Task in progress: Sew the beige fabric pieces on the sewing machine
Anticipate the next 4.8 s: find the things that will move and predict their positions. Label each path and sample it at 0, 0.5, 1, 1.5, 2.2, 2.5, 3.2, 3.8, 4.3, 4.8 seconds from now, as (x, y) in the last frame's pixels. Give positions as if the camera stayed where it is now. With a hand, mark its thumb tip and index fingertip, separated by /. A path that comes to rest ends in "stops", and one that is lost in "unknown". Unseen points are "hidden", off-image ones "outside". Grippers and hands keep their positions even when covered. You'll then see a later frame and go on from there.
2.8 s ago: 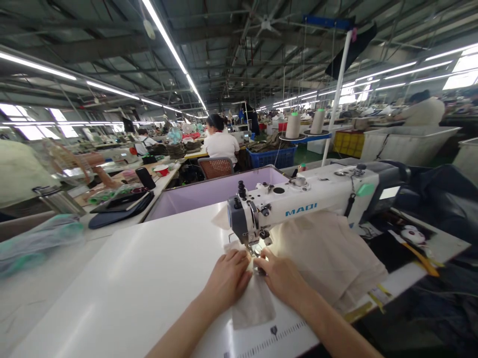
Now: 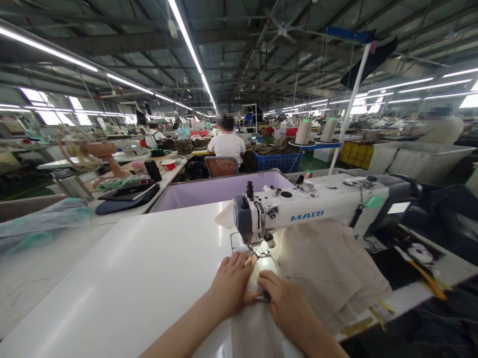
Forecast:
beige fabric piece: (252, 310) (254, 310) (255, 311) (253, 285) (249, 275) (241, 269) (226, 202) stops
beige fabric piece: hidden hidden hidden hidden hidden hidden (313, 267) (255, 304) (246, 316) (239, 300)
small metal thread snips: (264, 296) (266, 296) (268, 304) (263, 286) (267, 285) (270, 293) (299, 274) (268, 355) outside (288, 310)
left hand: (261, 295)/(258, 262) (261, 301)/(256, 268) (261, 319)/(260, 282) (258, 302)/(258, 274) (257, 295)/(254, 265) (248, 296)/(248, 265) (237, 265)/(240, 266) (224, 323)/(244, 320) unknown
right hand: (276, 301)/(257, 290) (275, 299)/(256, 287) (276, 306)/(257, 291) (269, 286)/(255, 279) (273, 290)/(259, 280) (276, 297)/(265, 292) (303, 276)/(291, 265) (254, 353)/(254, 343) outside (271, 304)/(278, 305)

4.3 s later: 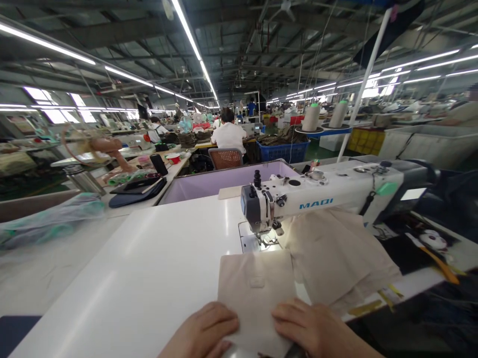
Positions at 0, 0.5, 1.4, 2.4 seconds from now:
beige fabric piece: (256, 296) (249, 283) (250, 284) (250, 286)
small metal thread snips: (291, 352) (296, 291) (292, 284) (297, 286)
right hand: (287, 341)/(274, 335) (279, 286)/(286, 287) (278, 284)/(273, 280) (280, 286)/(280, 283)

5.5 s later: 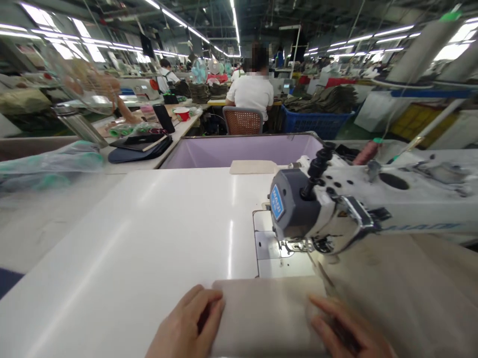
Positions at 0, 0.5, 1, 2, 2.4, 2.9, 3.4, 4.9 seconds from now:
beige fabric piece: (267, 316) (265, 312) (268, 314) (263, 247) (263, 245) (264, 245) (263, 239) (238, 272)
small metal thread snips: hidden (340, 326) (323, 319) (287, 294) (288, 292) (285, 288) (288, 290) (297, 306)

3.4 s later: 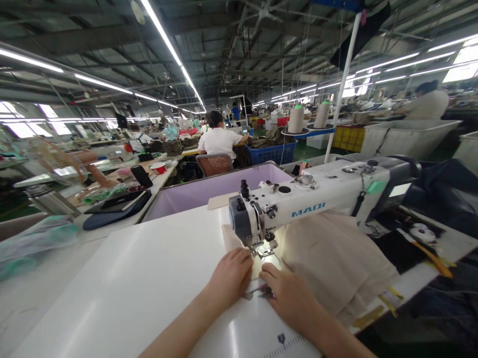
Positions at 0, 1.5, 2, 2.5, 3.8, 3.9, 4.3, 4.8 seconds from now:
beige fabric piece: (240, 256) (223, 288) (224, 282) (220, 264) (238, 291) (238, 292) (222, 291) (222, 283)
small metal thread snips: (266, 291) (274, 301) (269, 289) (263, 272) (276, 299) (275, 304) (273, 304) (270, 291)
left hand: (250, 266)/(255, 266) (262, 313)/(269, 291) (259, 300)/(268, 286) (253, 270)/(258, 261) (213, 283)/(211, 284) (217, 287)/(220, 285) (263, 288)/(264, 269) (260, 279)/(262, 260)
right hand: (272, 290)/(262, 287) (281, 304)/(262, 290) (277, 290)/(265, 285) (271, 275)/(262, 271) (285, 302)/(265, 290) (286, 306)/(266, 297) (281, 297)/(262, 293) (278, 289)/(260, 285)

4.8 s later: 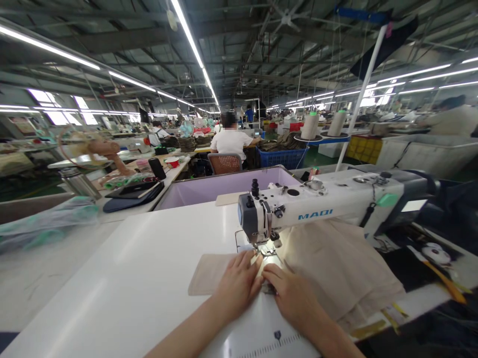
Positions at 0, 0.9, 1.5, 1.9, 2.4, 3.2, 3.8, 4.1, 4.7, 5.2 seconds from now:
beige fabric piece: (224, 274) (228, 273) (227, 248) (225, 248) (249, 307) (224, 245) (223, 301) (262, 315) (259, 311) (261, 305)
small metal thread snips: (270, 288) (273, 300) (264, 272) (269, 285) (270, 291) (270, 291) (274, 290) (268, 297) (266, 291) (267, 290)
left hand: (260, 276)/(264, 258) (259, 301)/(269, 283) (256, 271)/(260, 264) (252, 267)/(258, 255) (253, 282)/(263, 279) (252, 259)/(253, 251) (248, 261)/(245, 265) (253, 284)/(263, 268) (252, 277)/(262, 262) (251, 277)/(262, 264)
right hand: (278, 287)/(260, 281) (281, 297)/(263, 289) (273, 272)/(259, 270) (278, 286)/(259, 277) (279, 296)/(260, 279) (279, 296)/(260, 281) (280, 296)/(262, 281) (271, 297)/(258, 287) (271, 292)/(259, 283) (273, 293)/(259, 283)

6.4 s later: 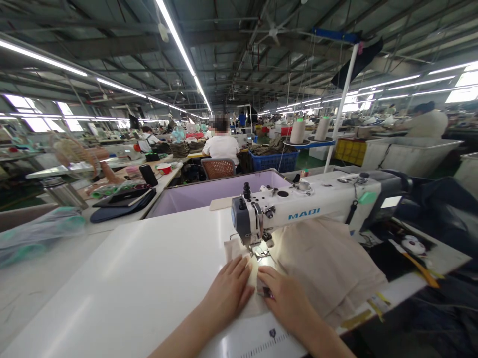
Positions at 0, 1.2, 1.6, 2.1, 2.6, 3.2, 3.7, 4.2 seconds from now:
beige fabric piece: (248, 275) (205, 259) (222, 258) (231, 225) stops
beige fabric piece: hidden hidden hidden (311, 262) (311, 271) (272, 309) (246, 315) (239, 301)
small metal thread snips: (265, 291) (271, 297) (284, 297) (294, 271) (302, 269) (296, 339) outside (290, 294)
left hand: (251, 286)/(255, 267) (188, 254)/(193, 252) (219, 281)/(226, 272) (236, 257)/(240, 250) (285, 321)/(280, 288) (237, 357)/(248, 319) outside/(232, 348) (212, 294)/(215, 308)
right hand: (271, 295)/(255, 282) (275, 301)/(261, 291) (290, 301)/(274, 288) (292, 273)/(291, 268) (287, 264)/(288, 272) outside/(278, 329) outside/(272, 357) (272, 293)/(277, 290)

